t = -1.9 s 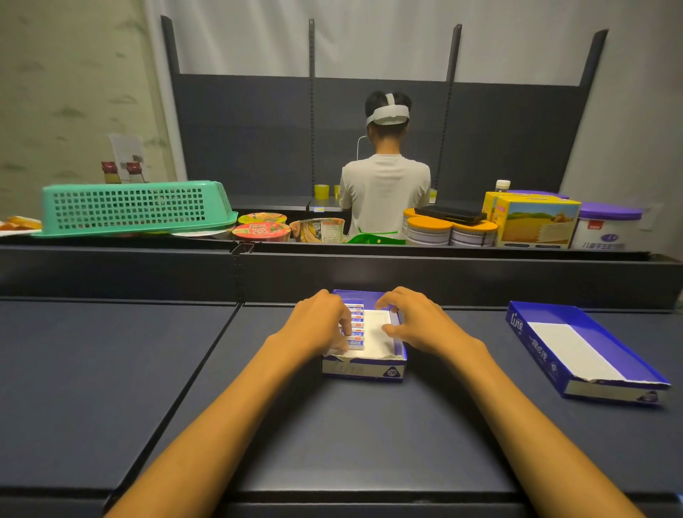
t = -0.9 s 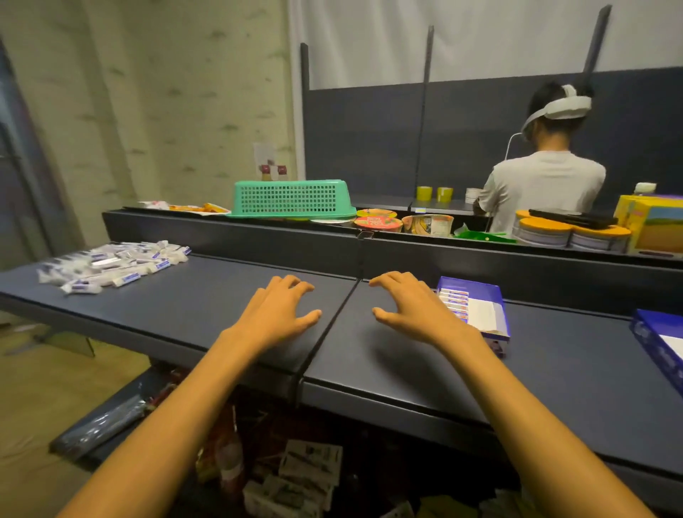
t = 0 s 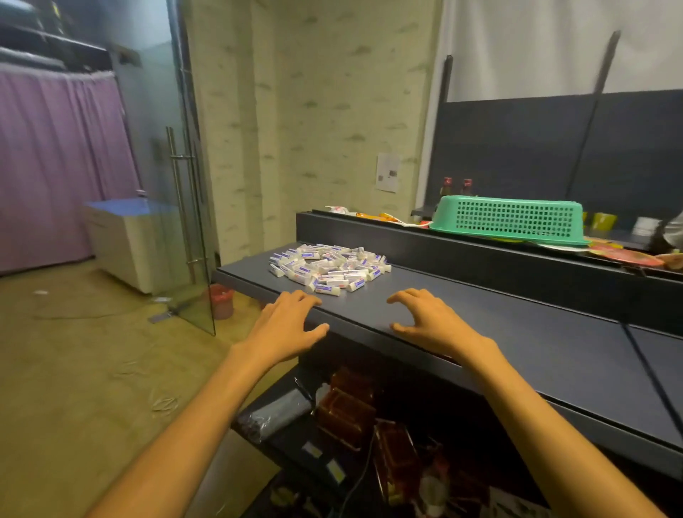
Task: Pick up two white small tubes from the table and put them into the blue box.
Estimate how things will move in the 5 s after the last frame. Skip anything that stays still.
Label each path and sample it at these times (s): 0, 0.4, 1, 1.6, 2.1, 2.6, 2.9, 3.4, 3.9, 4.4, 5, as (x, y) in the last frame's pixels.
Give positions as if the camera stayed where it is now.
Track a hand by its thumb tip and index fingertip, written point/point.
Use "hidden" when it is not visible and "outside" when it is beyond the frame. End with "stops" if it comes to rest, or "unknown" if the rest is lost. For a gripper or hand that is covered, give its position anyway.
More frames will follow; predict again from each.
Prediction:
small white tube with blue label: hidden hidden hidden (326, 254) (331, 259) (317, 239) (312, 240) (313, 242) (313, 239) (310, 237) (329, 248)
small white tube with blue label: hidden hidden hidden hidden hidden (329, 253) (329, 253) (332, 258) (339, 243) (339, 244) (351, 252)
left hand: (330, 322)/(323, 296) (301, 279)/(300, 262) (306, 252)/(310, 239) (322, 256)/(331, 253) (328, 260)/(337, 255) (319, 245)/(322, 236) (316, 243)/(319, 238) (311, 246)/(318, 239) (312, 242)/(318, 234) (310, 241)/(315, 234) (328, 251)/(334, 244)
right hand: (389, 322)/(386, 297) (352, 283)/(353, 266) (342, 259)/(346, 245) (350, 256)/(356, 245) (353, 255)/(359, 244) (343, 255)/(348, 244) (335, 256)/(338, 249) (336, 262)/(338, 257) (336, 253)/(336, 235) (341, 254)/(342, 244) (354, 261)/(356, 253)

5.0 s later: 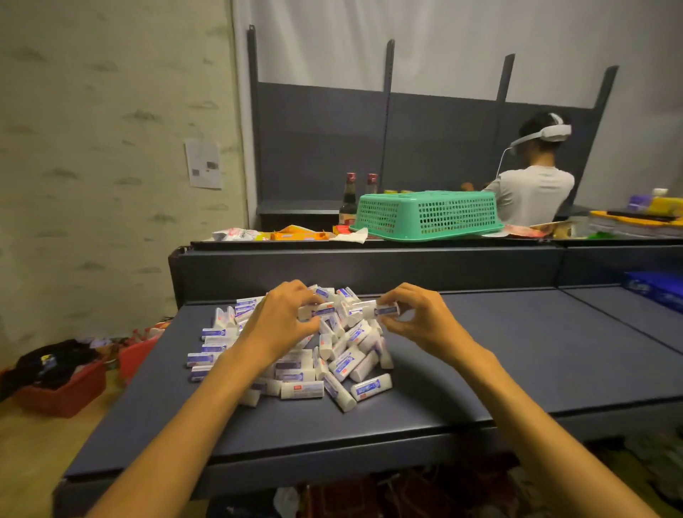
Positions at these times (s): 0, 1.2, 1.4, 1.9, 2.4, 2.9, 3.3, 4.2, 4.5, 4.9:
small white tube with blue label: (317, 311) outside outside outside outside outside outside outside outside outside
small white tube with blue label: (381, 311) outside outside outside outside outside outside hidden hidden outside
left hand: (318, 317)/(322, 302) outside outside outside outside outside outside outside outside outside
right hand: (381, 321)/(378, 307) outside outside outside outside outside outside outside stops

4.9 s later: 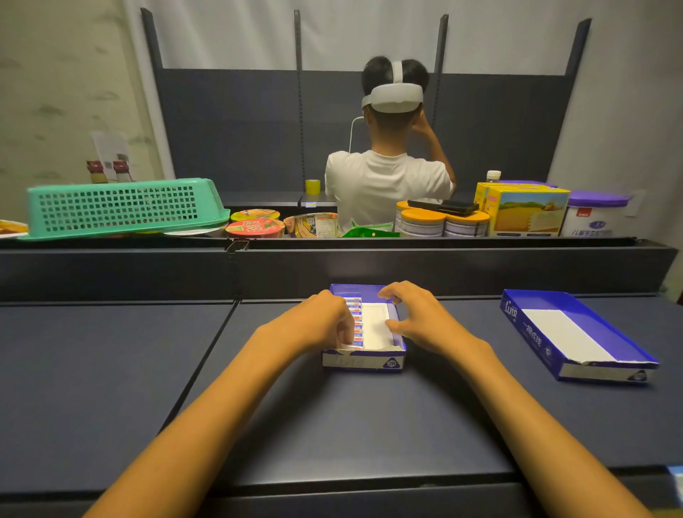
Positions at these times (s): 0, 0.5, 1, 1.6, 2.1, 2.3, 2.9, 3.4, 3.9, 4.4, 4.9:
left hand: (345, 342)/(350, 335) (345, 341)/(349, 333) (344, 341)/(349, 333) (304, 306)/(298, 272) (132, 370)/(124, 322) outside outside outside outside outside outside
right hand: (381, 321)/(380, 293) (379, 322)/(379, 294) (380, 322)/(379, 293) (361, 309)/(361, 279) (216, 346)/(214, 301) (73, 390)/(80, 337) outside outside outside outside outside

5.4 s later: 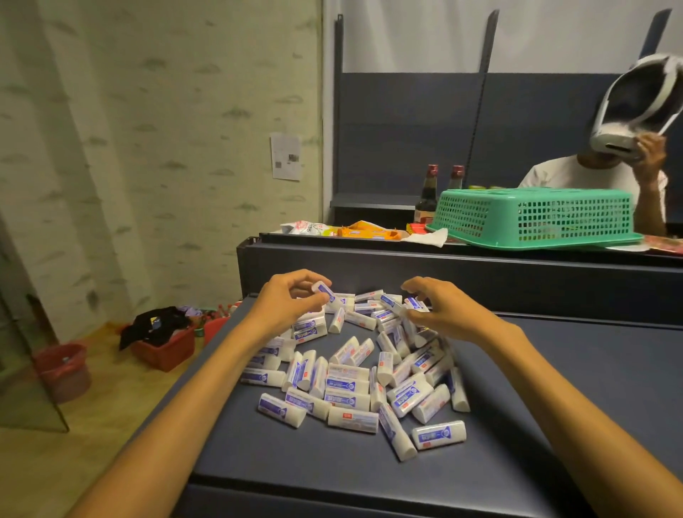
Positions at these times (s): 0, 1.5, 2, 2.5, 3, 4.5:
small white tube with blue label: (324, 293) (321, 298) (319, 298) (356, 315) (654, 400) outside
small white tube with blue label: (416, 305) (396, 287) (399, 296) (438, 320) outside outside
left hand: (327, 297)/(331, 281) (327, 306)/(332, 287) (326, 308)/(331, 286) (361, 327)/(367, 304) (658, 427)/(673, 396) outside
right hand: (403, 310)/(400, 284) (397, 301)/(392, 284) (396, 308)/(391, 292) (439, 339)/(434, 316) outside outside

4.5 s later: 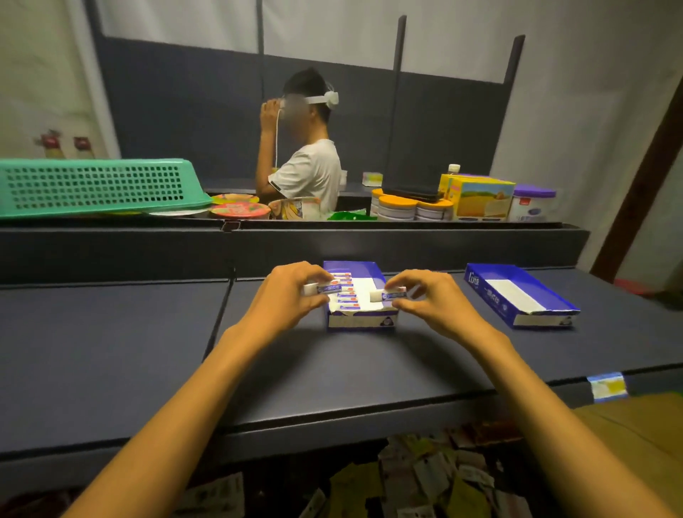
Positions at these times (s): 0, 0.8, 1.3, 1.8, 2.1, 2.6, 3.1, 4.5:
small white tube with blue label: (323, 288) (327, 301) (329, 300) (329, 300) (328, 300) (326, 299) (327, 300) (367, 260)
small white tube with blue label: (388, 295) (349, 306) (354, 308) (345, 311) (349, 311) (343, 312) (343, 311) (350, 310)
left hand: (326, 298)/(328, 277) (334, 310)/(331, 292) (334, 310)/(333, 293) (335, 310)/(334, 293) (334, 309)/(333, 292) (333, 308)/(332, 292) (332, 309)/(332, 293) (369, 270)/(369, 255)
right hand: (391, 303)/(385, 286) (352, 308)/(339, 299) (358, 310)/(345, 304) (361, 312)/(349, 307) (362, 308)/(361, 303) (360, 311)/(353, 310) (359, 310)/(356, 308) (389, 261)/(387, 241)

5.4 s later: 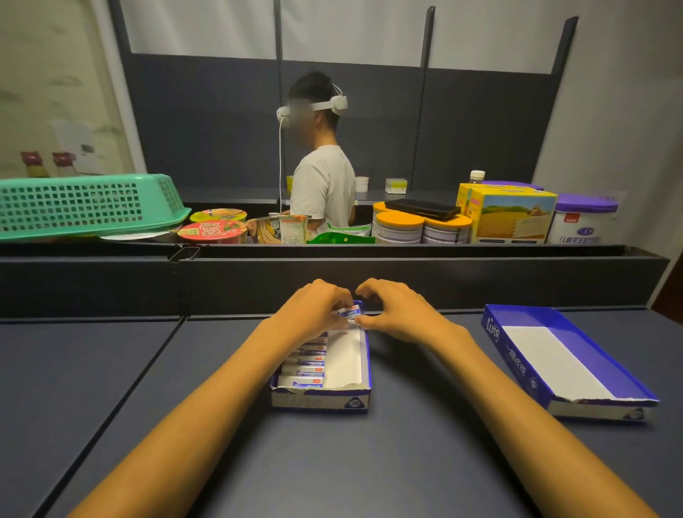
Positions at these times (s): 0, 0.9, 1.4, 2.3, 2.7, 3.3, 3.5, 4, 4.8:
left hand: (352, 321)/(353, 304) (344, 310)/(343, 307) (336, 302)/(334, 295) outside outside outside outside outside outside
right hand: (352, 319)/(355, 289) (353, 321)/(358, 291) (353, 318)/(356, 288) (40, 425)/(57, 365) outside outside outside outside outside

